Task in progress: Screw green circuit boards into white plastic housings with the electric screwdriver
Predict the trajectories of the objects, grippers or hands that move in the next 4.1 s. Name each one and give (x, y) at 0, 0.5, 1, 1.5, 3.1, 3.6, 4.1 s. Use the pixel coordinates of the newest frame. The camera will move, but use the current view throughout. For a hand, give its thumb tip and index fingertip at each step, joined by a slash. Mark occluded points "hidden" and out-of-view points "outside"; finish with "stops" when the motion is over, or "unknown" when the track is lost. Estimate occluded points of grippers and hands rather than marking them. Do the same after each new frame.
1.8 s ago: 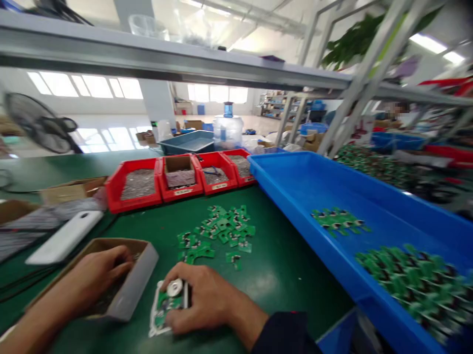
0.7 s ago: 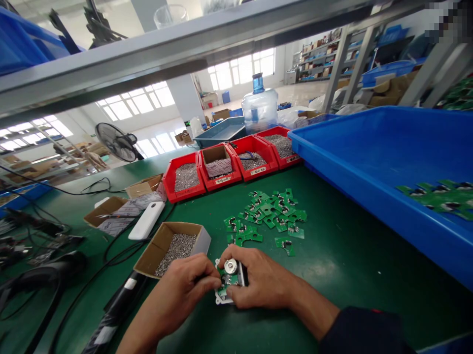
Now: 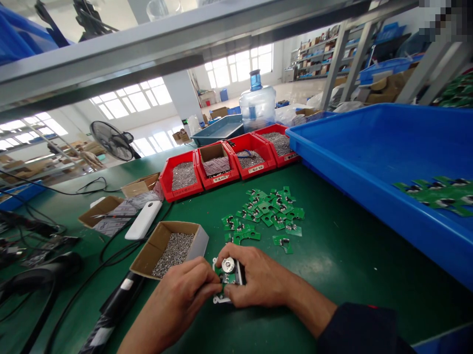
left hand: (218, 282)/(212, 294) (186, 251)/(189, 253) (186, 246)/(190, 250) (213, 286)/(214, 295) unknown

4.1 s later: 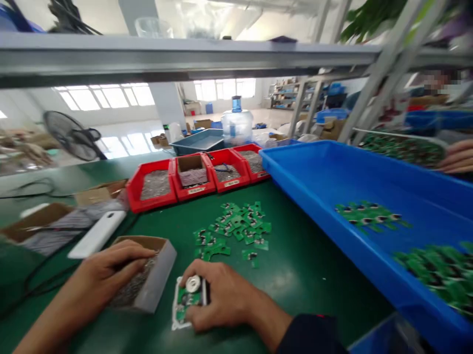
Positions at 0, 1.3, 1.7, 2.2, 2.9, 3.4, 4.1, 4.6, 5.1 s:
left hand: (153, 257)/(152, 255) (183, 297)/(176, 312) (180, 300)/(175, 317) (184, 301)/(178, 315) (183, 304)/(185, 316) (188, 306)/(189, 315) (183, 299)/(175, 312) (137, 263)/(140, 261) (146, 271)/(149, 269)
right hand: (183, 324)/(177, 288) (185, 317)/(182, 292) (184, 318)/(180, 289) (183, 320)/(179, 288) (183, 320)/(179, 288) (182, 325)/(179, 289) (183, 320)/(179, 289) (188, 319)/(179, 292) (190, 315)/(179, 292)

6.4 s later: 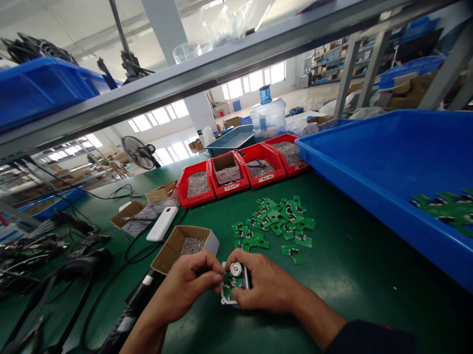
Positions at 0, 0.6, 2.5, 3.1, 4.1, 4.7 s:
black electric screwdriver: (134, 310) (134, 310) (124, 314) (49, 303) (143, 246) (156, 240)
left hand: (223, 275)/(220, 279) (231, 278)/(229, 284) (129, 313)/(121, 289) (88, 287)/(81, 270) (186, 256)/(179, 226) (200, 254)/(191, 228)

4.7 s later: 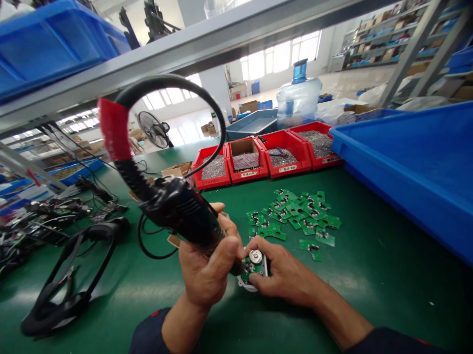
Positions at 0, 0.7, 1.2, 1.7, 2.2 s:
black electric screwdriver: (192, 218) (194, 220) (186, 221) (204, 216) (192, 216)
left hand: (234, 239)/(222, 209) (242, 240)/(229, 216) (230, 233)/(220, 207) (255, 238)/(240, 213) (243, 231)/(229, 203)

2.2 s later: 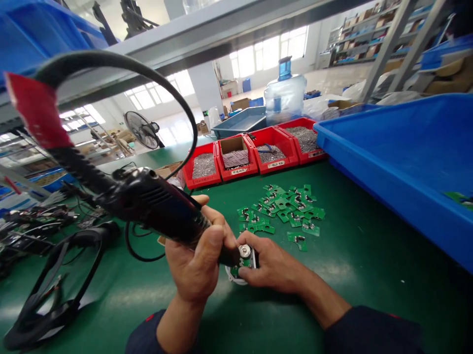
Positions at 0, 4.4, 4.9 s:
black electric screwdriver: (170, 214) (142, 283) (142, 283)

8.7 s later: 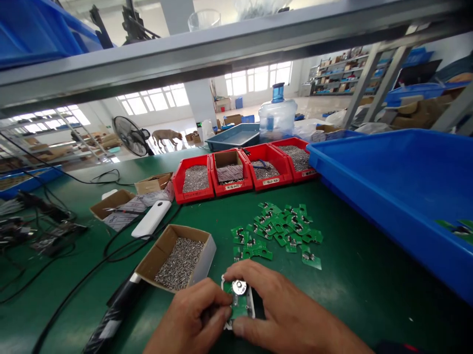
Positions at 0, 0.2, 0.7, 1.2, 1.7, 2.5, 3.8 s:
white plastic housing with metal wheel: (238, 300) (239, 300) (239, 302) (239, 304) (238, 304) (238, 297) (236, 288)
green circuit board: (236, 306) (238, 304) (237, 305) (238, 307) (237, 307) (237, 300) (235, 290)
left hand: (225, 307)/(228, 316) (226, 306)/(228, 317) (209, 298)/(216, 283) (189, 254)/(192, 247) (187, 255)/(191, 254) (187, 239)/(191, 240) (215, 288)/(217, 306)
right hand: (242, 328)/(224, 284) (245, 315)/(228, 288) (246, 312)/(229, 290) (247, 318)/(229, 292) (244, 316)/(229, 289) (241, 308)/(229, 286) (239, 298)/(232, 281)

